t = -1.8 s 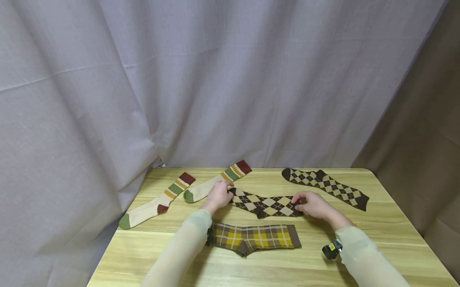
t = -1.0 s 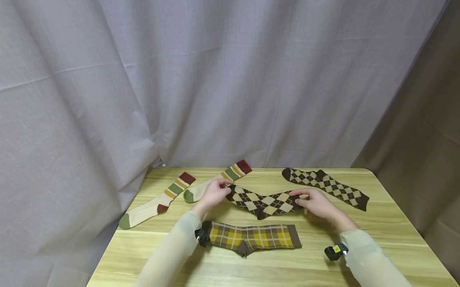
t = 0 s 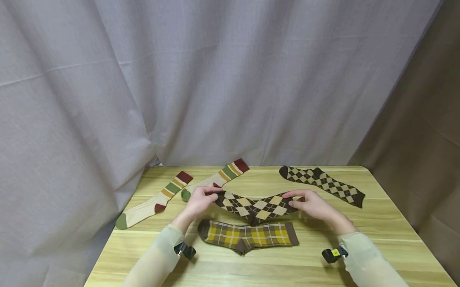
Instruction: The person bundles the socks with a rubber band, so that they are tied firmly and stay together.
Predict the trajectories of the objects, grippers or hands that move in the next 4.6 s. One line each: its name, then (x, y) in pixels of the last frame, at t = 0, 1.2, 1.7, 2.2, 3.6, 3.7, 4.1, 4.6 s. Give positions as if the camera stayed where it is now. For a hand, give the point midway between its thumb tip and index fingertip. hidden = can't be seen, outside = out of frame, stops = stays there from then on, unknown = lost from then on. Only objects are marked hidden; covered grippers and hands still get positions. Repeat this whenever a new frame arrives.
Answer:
brown argyle sock with large diamonds: (254, 210) (251, 223) (248, 229) (249, 231) (252, 233) stops
left hand: (228, 192) (220, 205) (218, 212) (219, 215) (222, 218) stops
right hand: (293, 199) (291, 212) (290, 218) (291, 221) (294, 227) stops

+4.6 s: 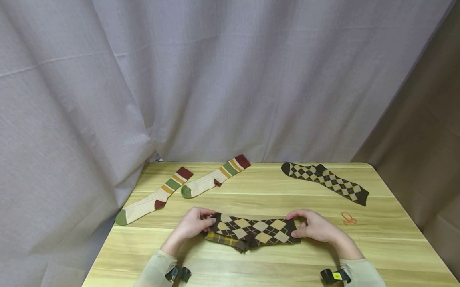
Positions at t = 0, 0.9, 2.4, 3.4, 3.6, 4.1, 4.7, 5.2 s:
brown argyle sock with small diamonds: (323, 176) (323, 176) (321, 174) (301, 180) (292, 182) (274, 190) (262, 194) (262, 196)
left hand: (225, 216) (221, 208) (225, 199) (229, 200) (231, 199) (238, 198) (238, 200) (236, 201)
right hand: (295, 226) (299, 216) (324, 179) (300, 189) (293, 193) (278, 201) (271, 203) (299, 202)

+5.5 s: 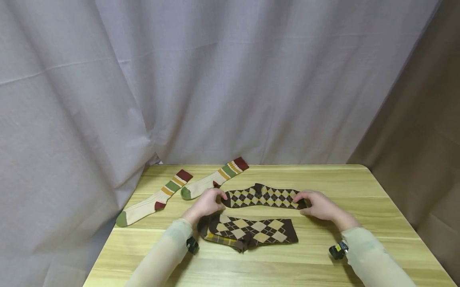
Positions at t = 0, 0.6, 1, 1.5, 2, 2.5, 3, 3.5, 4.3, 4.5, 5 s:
brown argyle sock with small diamonds: (260, 196) (261, 196) (260, 195) (260, 195) (260, 192) (261, 196) (259, 197) (256, 197) (253, 195) (251, 198) (252, 209)
left hand: (233, 203) (234, 203) (233, 204) (234, 205) (232, 196) (231, 191) (226, 191) (223, 189) (219, 186) (217, 185) (216, 192)
right hand: (302, 206) (305, 205) (306, 198) (306, 197) (306, 189) (306, 186) (306, 187) (305, 190) (303, 193) (303, 194) (305, 202)

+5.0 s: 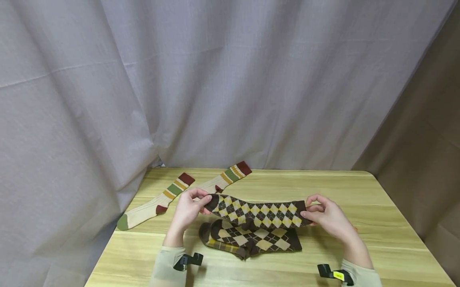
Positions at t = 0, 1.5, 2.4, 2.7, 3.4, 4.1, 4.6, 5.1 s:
brown argyle sock with small diamonds: (254, 215) (251, 238) stops
left hand: (219, 196) (215, 217) (214, 221) (215, 220) (216, 221) (216, 219) (214, 204) (218, 196)
right hand: (309, 209) (301, 232) (302, 232) (300, 231) (298, 230) (299, 230) (302, 227) (300, 222)

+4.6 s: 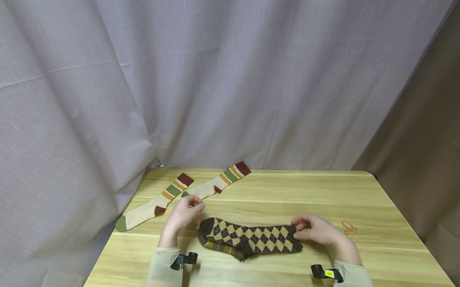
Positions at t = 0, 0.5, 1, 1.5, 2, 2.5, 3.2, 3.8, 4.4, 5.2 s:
cream striped sock: (216, 184) (216, 184) (216, 184) (216, 184) (219, 182) (220, 182) (227, 187) (240, 195) (252, 205) (256, 211)
left hand: (212, 204) (216, 197) (225, 192) (226, 184) (228, 186) (229, 190) (236, 196) (246, 202) (257, 210) (262, 213)
right hand: (300, 228) (298, 223) (299, 221) (299, 219) (299, 218) (298, 219) (299, 218) (299, 218) (301, 213) (302, 208)

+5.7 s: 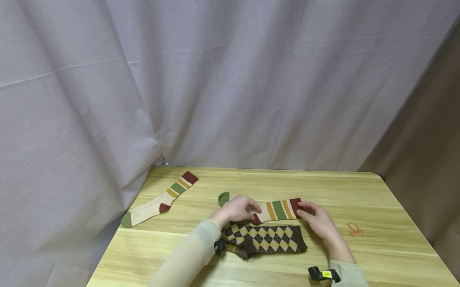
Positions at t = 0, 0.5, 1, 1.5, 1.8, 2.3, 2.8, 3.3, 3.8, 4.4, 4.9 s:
left hand: (264, 214) (264, 215) (264, 215) (264, 215) (263, 209) (233, 195) (232, 198) (228, 199) (228, 201) (229, 203) (228, 199)

